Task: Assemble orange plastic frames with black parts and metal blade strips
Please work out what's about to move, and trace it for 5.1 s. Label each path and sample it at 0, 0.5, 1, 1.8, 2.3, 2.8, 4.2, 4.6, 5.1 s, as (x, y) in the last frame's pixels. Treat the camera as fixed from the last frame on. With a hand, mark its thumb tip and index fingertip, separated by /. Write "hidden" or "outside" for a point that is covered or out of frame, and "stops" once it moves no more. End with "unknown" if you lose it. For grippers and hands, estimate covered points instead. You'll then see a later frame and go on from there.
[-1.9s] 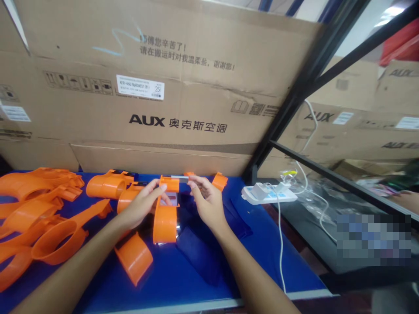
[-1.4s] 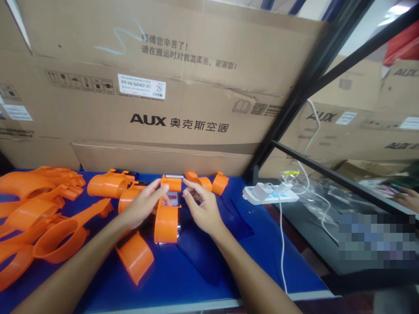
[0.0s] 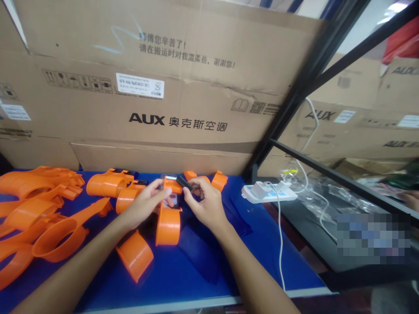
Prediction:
orange plastic tape dispenser frame: (168, 218) (169, 222) (167, 223) (163, 215) (154, 206) (155, 212) (158, 215) (162, 222) (161, 222)
black plastic part: (183, 182) (179, 185) (176, 186) (171, 181) (162, 172) (163, 175) (163, 179) (167, 183) (164, 183)
translucent blue plastic guard: hidden hidden hidden hidden hidden hidden hidden (187, 187) (177, 189)
left hand: (171, 187)/(171, 185) (174, 191)/(175, 187) (174, 192)/(175, 189) (168, 184)/(165, 190) (157, 175)/(162, 191) (159, 178)/(166, 192) (165, 180)/(161, 181) (172, 189)/(169, 180) (173, 191)/(169, 183)
right hand: (186, 189)/(188, 186) (183, 191)/(182, 185) (186, 192)/(182, 181) (186, 207)/(185, 195) (181, 208)/(184, 202) (186, 197)/(184, 197) (181, 210)/(179, 216) (188, 184)/(184, 185) (179, 193)/(178, 190)

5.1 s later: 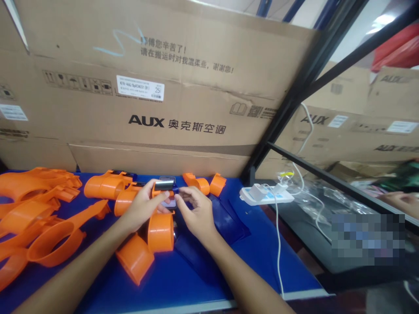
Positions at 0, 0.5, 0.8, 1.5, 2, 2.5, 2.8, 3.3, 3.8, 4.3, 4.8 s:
orange plastic tape dispenser frame: (160, 224) (161, 225) (161, 225) (166, 242) (170, 241) (165, 223) (162, 219) (168, 232) (165, 221) (179, 211) (180, 203)
translucent blue plastic guard: (177, 191) (173, 194) (173, 194) (179, 195) (176, 198) (158, 182) (152, 179) (163, 192) (155, 183) (177, 187) (184, 190)
left hand: (173, 193)/(168, 184) (172, 191)/(168, 187) (172, 191)/(169, 186) (177, 203)/(177, 180) (179, 202)/(182, 189) (161, 178)/(169, 180) (155, 174)/(167, 177) (165, 184)/(175, 183) (158, 177)/(171, 177) (165, 185)/(165, 178) (166, 189)/(165, 172)
right hand: (178, 195)/(177, 192) (178, 195)/(178, 198) (179, 196)/(178, 199) (186, 192)/(178, 185) (180, 197)/(182, 190) (184, 210)/(186, 208) (188, 224)/(191, 225) (188, 189)/(191, 190) (178, 196)/(172, 185) (181, 197)/(179, 186) (181, 198)/(182, 179)

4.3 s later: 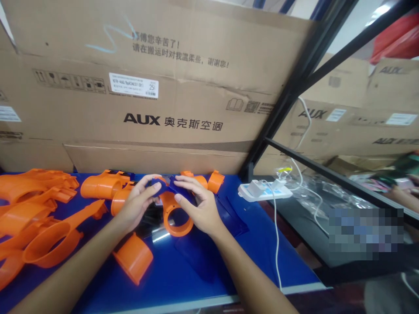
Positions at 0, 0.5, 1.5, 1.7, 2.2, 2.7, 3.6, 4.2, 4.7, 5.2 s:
orange plastic tape dispenser frame: (175, 209) (176, 201) (151, 190) (150, 190) (175, 201) (162, 189) (160, 199) (130, 194) (133, 184) (140, 184)
orange plastic tape dispenser frame: (134, 257) (134, 257) (134, 257) (134, 257) (134, 257) (134, 257) (132, 263) (124, 268) (124, 266) (124, 264)
black plastic part: hidden hidden hidden hidden (179, 164) (158, 163) (159, 177) hidden hidden hidden
translucent blue plastic guard: (173, 186) (180, 189) (169, 198) (169, 198) (183, 178) (163, 170) hidden hidden hidden hidden
left hand: (161, 184)/(161, 177) (162, 188)/(161, 171) (163, 191)/(159, 183) (162, 191)/(160, 181) (170, 205)/(171, 172) (161, 179)/(159, 168) (130, 286)/(159, 255) (130, 262)/(145, 271) (133, 266)/(139, 272) (139, 273)/(142, 273)
right hand: (177, 195)/(175, 184) (177, 196)/(178, 177) (169, 209)/(169, 183) (168, 209)/(169, 183) (193, 180)/(178, 185) (166, 207)/(173, 174) (166, 201)/(168, 178) (131, 195)/(138, 180) (133, 184)/(139, 172) (140, 183)/(144, 173)

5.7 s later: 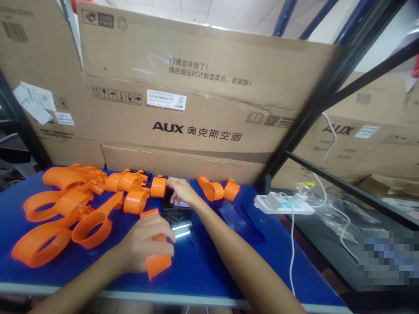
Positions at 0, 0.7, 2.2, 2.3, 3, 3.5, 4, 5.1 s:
orange plastic tape dispenser frame: (157, 249) (196, 210) (169, 207) (168, 207) (172, 220) (175, 224) (180, 223) (172, 216)
metal blade strip: hidden hidden (187, 214) (190, 209) (199, 185) (200, 188) (195, 185) (179, 180)
left hand: (168, 251)/(172, 255) (193, 204)/(194, 185) (172, 183)/(172, 190) (172, 183)/(172, 188) (175, 188)/(179, 195) (179, 190)/(180, 197) (180, 190)/(179, 194) (175, 185)/(173, 195)
right hand: (169, 179)/(167, 177) (196, 184)/(192, 178) (194, 213)/(194, 216) (196, 207)/(197, 211) (204, 188)/(202, 187) (204, 191)/(201, 189) (206, 189)/(203, 184) (191, 216)/(186, 212)

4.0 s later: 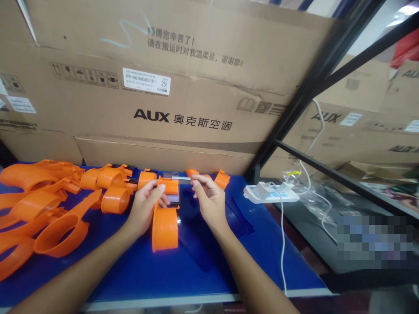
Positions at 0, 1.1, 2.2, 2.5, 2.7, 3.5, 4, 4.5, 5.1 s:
orange plastic tape dispenser frame: (165, 220) (155, 214) (173, 230) (173, 231) (167, 230) (164, 230) (165, 229) (169, 226) (166, 231)
metal blade strip: (181, 178) (163, 174) hidden hidden hidden hidden hidden hidden hidden
black plastic part: hidden (180, 210) (179, 188) (178, 189) (174, 187) (171, 188) (171, 188) (169, 185) (168, 188)
left hand: (165, 185)/(165, 189) (158, 179)/(157, 190) (175, 194)/(175, 188) (176, 195)/(177, 191) (172, 188)/(172, 194) (170, 187)/(167, 196) (169, 186)/(168, 195) (173, 189)/(172, 187) (174, 196)/(172, 188)
right hand: (194, 182)/(191, 176) (178, 211)/(173, 207) (184, 195)/(180, 184) (183, 198)/(178, 183) (190, 192)/(184, 178) (189, 205)/(187, 199) (189, 198)/(185, 187) (188, 191)/(181, 178) (187, 198)/(188, 200)

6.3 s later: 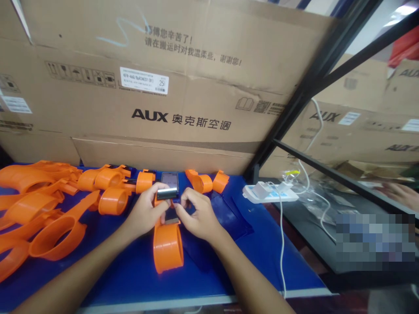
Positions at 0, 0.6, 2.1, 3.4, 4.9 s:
orange plastic tape dispenser frame: (168, 238) (165, 241) (159, 238) (168, 216) (161, 188)
translucent blue plastic guard: (175, 204) (176, 206) (170, 196) (166, 184) (178, 195)
left hand: (171, 201)/(171, 194) (171, 202)/(172, 192) (176, 197)/(175, 186) (163, 183)/(165, 177) (165, 192)/(162, 173)
right hand: (178, 202)/(185, 209) (178, 207)/(187, 210) (186, 198)/(185, 204) (176, 196)/(174, 181) (177, 209)/(180, 182)

